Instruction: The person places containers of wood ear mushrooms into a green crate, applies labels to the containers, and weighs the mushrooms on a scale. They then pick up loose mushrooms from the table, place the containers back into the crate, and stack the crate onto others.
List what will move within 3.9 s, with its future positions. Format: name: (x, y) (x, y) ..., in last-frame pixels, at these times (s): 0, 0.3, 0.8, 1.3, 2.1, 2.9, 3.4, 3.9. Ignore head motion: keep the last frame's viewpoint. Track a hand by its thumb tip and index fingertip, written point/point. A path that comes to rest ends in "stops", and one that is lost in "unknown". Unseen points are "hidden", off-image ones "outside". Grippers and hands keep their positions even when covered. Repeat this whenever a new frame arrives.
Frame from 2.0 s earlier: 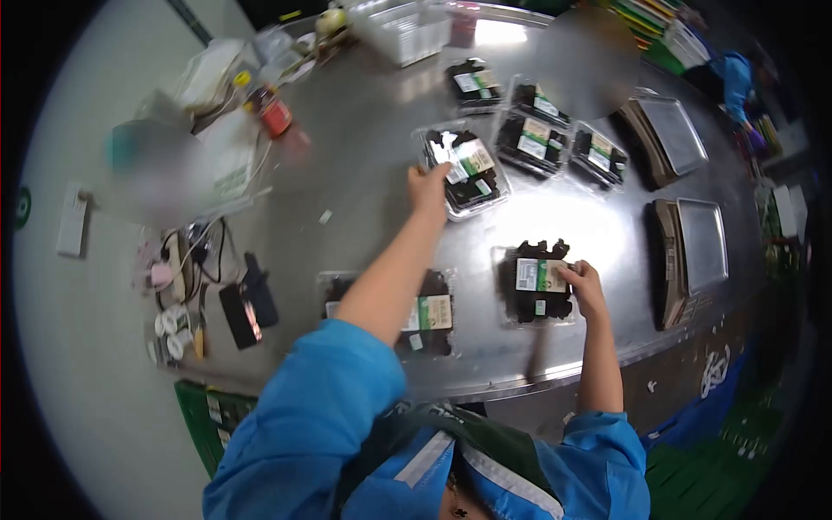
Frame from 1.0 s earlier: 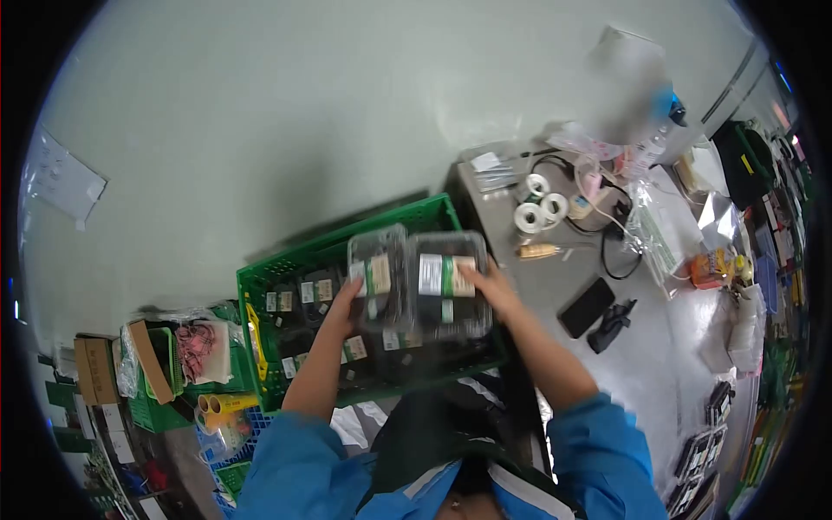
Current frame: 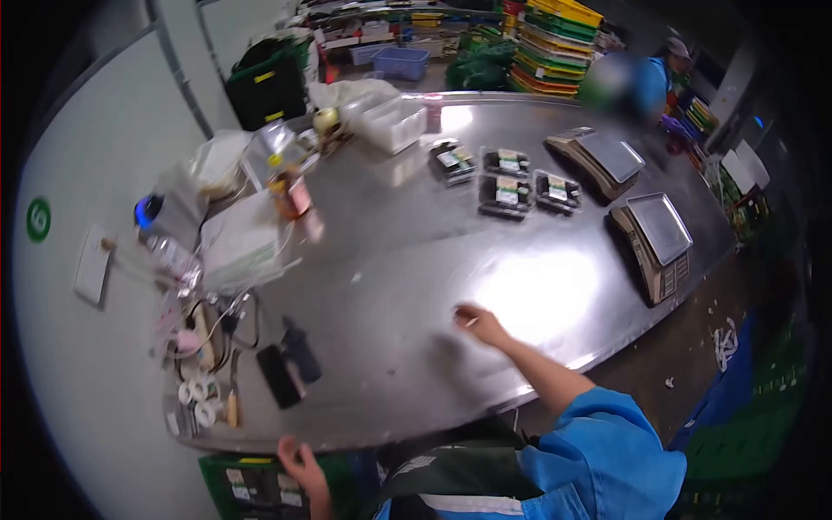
clear labeled mushroom container: (454, 161) (454, 161) (454, 161) (454, 161) (461, 167) (490, 343) outside outside
clear labeled mushroom container: (507, 162) (507, 162) (507, 162) (507, 162) (520, 174) (544, 304) (364, 455) outside
clear labeled mushroom container: (504, 195) (504, 195) (508, 189) (520, 284) (512, 298) hidden hidden hidden
clear labeled mushroom container: (558, 191) (558, 184) (558, 193) (547, 259) (549, 269) hidden hidden hidden
left hand: (306, 449)/(288, 440) (475, 247)/(449, 240) (489, 191)/(474, 190) (487, 273)/(479, 267) (452, 174)/(443, 172) (491, 355)/(475, 349) outside outside
right hand: (452, 324)/(454, 307) (563, 187)/(570, 178) (562, 186)/(562, 183) (562, 256)/(556, 249) (533, 170)/(530, 173) (562, 303)/(547, 281) (405, 457)/(364, 411) outside

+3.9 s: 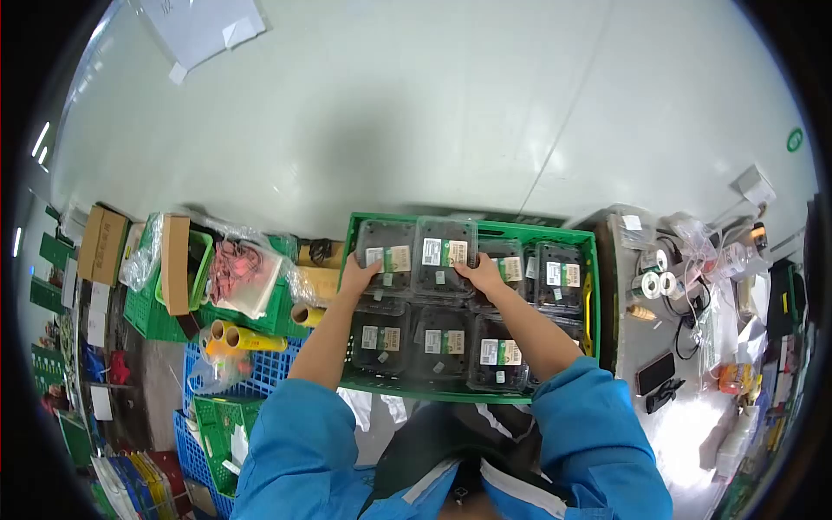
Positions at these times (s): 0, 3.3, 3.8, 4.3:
green plastic crate: (468, 309) hidden hidden outside
clear labeled mushroom container: (501, 352) hidden hidden outside
clear labeled mushroom container: (564, 337) hidden hidden outside
clear labeled mushroom container: (559, 277) hidden hidden outside
clear labeled mushroom container: (502, 268) hidden hidden outside
clear labeled mushroom container: (386, 257) hidden hidden outside
clear labeled mushroom container: (445, 257) hidden hidden outside

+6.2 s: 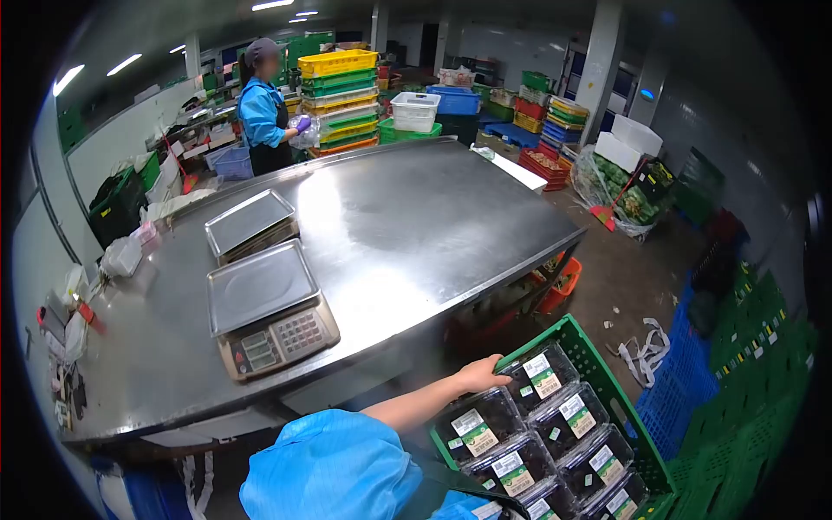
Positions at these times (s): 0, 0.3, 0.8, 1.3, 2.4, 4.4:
green plastic crate: hidden hidden (586, 431) (598, 469) (627, 481) hidden
clear labeled mushroom container: hidden hidden (566, 501) outside outside hidden
clear labeled mushroom container: hidden hidden (639, 499) outside outside hidden
clear labeled mushroom container: hidden hidden (629, 455) (634, 496) (651, 490) hidden
clear labeled mushroom container: hidden hidden (517, 405) (533, 441) (586, 424) hidden
clear labeled mushroom container: hidden hidden (542, 453) (553, 489) (594, 471) hidden
clear labeled mushroom container: hidden hidden (583, 361) (604, 401) (635, 403) hidden
clear labeled mushroom container: hidden hidden (608, 405) (622, 447) (643, 446) hidden

